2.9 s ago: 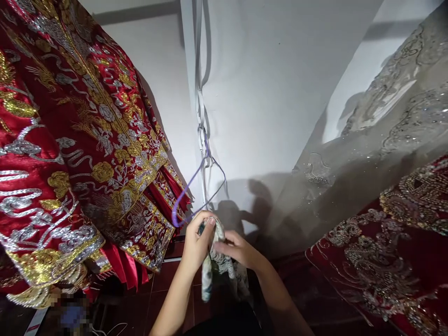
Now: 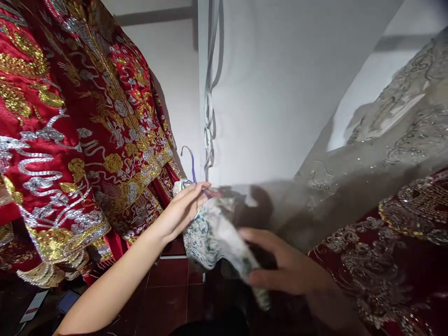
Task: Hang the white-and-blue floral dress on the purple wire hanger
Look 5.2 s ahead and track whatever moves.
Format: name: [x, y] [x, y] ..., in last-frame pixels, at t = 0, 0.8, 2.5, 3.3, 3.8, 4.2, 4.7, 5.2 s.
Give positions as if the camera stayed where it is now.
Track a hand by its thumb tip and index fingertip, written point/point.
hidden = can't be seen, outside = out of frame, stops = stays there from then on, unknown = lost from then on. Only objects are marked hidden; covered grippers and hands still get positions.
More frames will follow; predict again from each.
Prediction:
white-and-blue floral dress: [214, 239] [199, 221] [206, 219] [225, 205] [216, 217] [191, 226] [176, 256] [203, 275]
purple wire hanger: [195, 183] [196, 154] [202, 165] [207, 170] stops
left hand: [203, 187]/[211, 189] [175, 180]/[173, 173] [213, 172]/[204, 169] [216, 206]/[206, 200] [174, 175]/[174, 173] [165, 178]/[164, 176] [176, 221]/[179, 226] [190, 228]/[198, 227]

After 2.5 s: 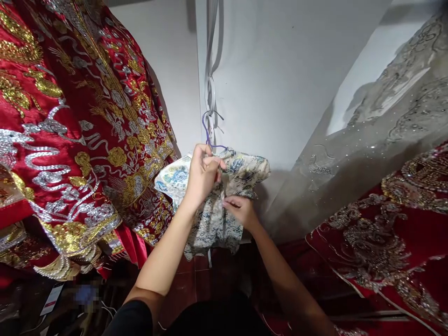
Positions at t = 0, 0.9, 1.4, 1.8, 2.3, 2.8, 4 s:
white-and-blue floral dress: [214, 205] [231, 191] [222, 204] [198, 213] [186, 242] [215, 256] [213, 204]
purple wire hanger: [211, 149] [213, 156] stops
left hand: [220, 158]/[210, 155] [221, 193]/[212, 188] [178, 165]/[178, 163] [170, 168]/[169, 166] [184, 210]/[186, 215] [198, 214]/[205, 214] [171, 166]/[176, 164]
right hand: [223, 203]/[222, 206] [284, 140]/[277, 148] [268, 181]/[265, 182] [237, 197]/[238, 197] [208, 209]/[199, 224] [203, 239]/[202, 235] [247, 178]/[254, 183]

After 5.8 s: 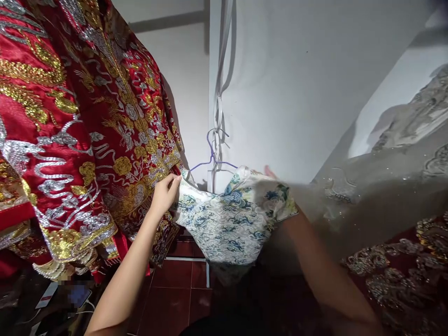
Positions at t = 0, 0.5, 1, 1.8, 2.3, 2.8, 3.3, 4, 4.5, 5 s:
white-and-blue floral dress: [227, 222] [234, 226] [225, 233] [182, 271] [218, 224] [210, 230] [197, 225] [200, 228] [230, 218] [214, 216]
purple wire hanger: [216, 170] [224, 167] [207, 159] [218, 204] [219, 146] [215, 175] stops
left hand: [181, 179]/[182, 184] [197, 169]/[202, 168] [182, 165]/[186, 163] [238, 198]/[244, 198] unknown
right hand: [265, 172]/[255, 187] [303, 172]/[293, 174] [287, 153]/[269, 159] [246, 199]/[244, 200] [276, 165]/[272, 171] [294, 211]/[287, 206] [209, 230]/[209, 243] [215, 238]/[214, 246] [218, 243]/[216, 252] [233, 170]/[231, 176]

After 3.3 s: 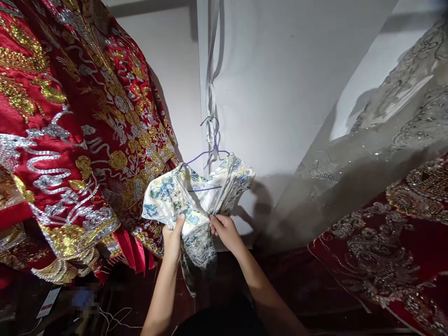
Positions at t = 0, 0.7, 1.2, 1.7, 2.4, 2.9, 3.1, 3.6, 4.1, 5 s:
white-and-blue floral dress: [197, 213] [201, 215] [229, 203] [214, 201] [216, 193] [225, 201] [223, 205] [222, 247] [220, 233] [219, 217]
purple wire hanger: [210, 163] [210, 163] [210, 163] [210, 163] [210, 163] [210, 163] [210, 163] [210, 163] [210, 163] [230, 165]
left hand: [184, 215]/[180, 209] [179, 223]/[164, 220] [219, 228]/[220, 236] [223, 224]/[225, 229] [198, 152]/[198, 153] [176, 197]/[176, 204] [188, 202]/[189, 203] [219, 212]/[221, 213] [208, 243]/[210, 238] [187, 180]/[189, 182]
right hand: [210, 216]/[211, 229] [216, 223]/[216, 230] [220, 226]/[219, 235] [230, 155]/[228, 161] [221, 177]/[228, 185] [222, 209]/[225, 215] [224, 220]/[227, 226] [219, 224]/[210, 221] [224, 190]/[218, 176] [237, 191]/[235, 190]

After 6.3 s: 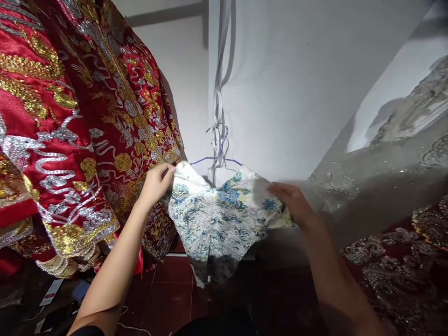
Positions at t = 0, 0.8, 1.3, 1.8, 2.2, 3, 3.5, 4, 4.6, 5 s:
white-and-blue floral dress: [218, 222] [193, 300] [204, 246] [219, 222] [224, 216] [212, 220] [220, 228] [223, 219] [241, 222] [227, 221]
purple wire hanger: [218, 166] [192, 223] [192, 196] [217, 166] [229, 173] stops
left hand: [175, 170]/[176, 174] [203, 241]/[209, 250] [172, 188]/[173, 187] [217, 226]/[221, 211] [220, 236]/[222, 240] [217, 176]/[199, 171] [222, 186]/[212, 179] [222, 187]/[204, 164] [213, 190]/[208, 176] [196, 185]/[197, 174]
right hand: [272, 180]/[266, 192] [234, 242]/[232, 240] [248, 185]/[249, 193] [272, 172]/[267, 177] [281, 192]/[282, 189] [218, 237]/[221, 247] [231, 190]/[227, 175] [224, 179]/[219, 183] [317, 197]/[313, 200] [278, 213]/[280, 215]

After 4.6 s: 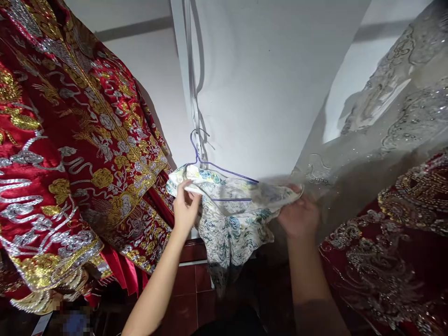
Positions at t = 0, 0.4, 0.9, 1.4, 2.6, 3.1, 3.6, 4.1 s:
white-and-blue floral dress: [230, 224] [218, 224] [187, 256] [209, 258] [210, 232] [209, 224] [215, 215] [209, 221]
purple wire hanger: [209, 177] [209, 177] [209, 177] [209, 177] [209, 177] [207, 174] [196, 170] [194, 171]
left hand: [200, 195]/[194, 182] [183, 192]/[182, 180] [176, 235]/[174, 229] [214, 269]/[222, 253] [171, 228]/[172, 232] [173, 188]/[178, 186] [157, 174]/[159, 173] [161, 178]/[162, 176]
right hand: [296, 190]/[293, 194] [266, 209]/[268, 211] [215, 223]/[207, 229] [209, 227]/[209, 234] [239, 193]/[251, 197] [243, 195]/[243, 173] [257, 185]/[259, 193] [276, 168]/[248, 177]

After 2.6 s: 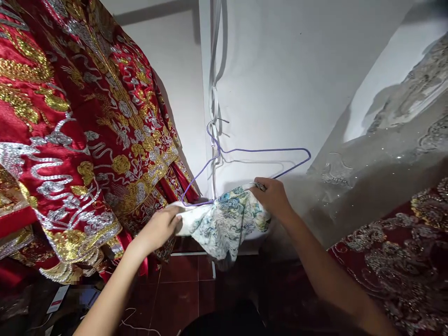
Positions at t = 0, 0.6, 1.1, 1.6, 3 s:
white-and-blue floral dress: [223, 224] [222, 216] [229, 208] [222, 213] [222, 218]
purple wire hanger: [231, 168] [223, 168] [214, 164] [212, 164] [238, 143]
left hand: [184, 217]/[184, 221] [188, 179]/[192, 177] [172, 164]/[174, 164] [176, 168]/[177, 167] [173, 192]/[189, 194]
right hand: [254, 188]/[266, 193] [258, 190]/[258, 168] [275, 181]/[276, 188] [296, 164]/[263, 172] [253, 173]/[269, 140]

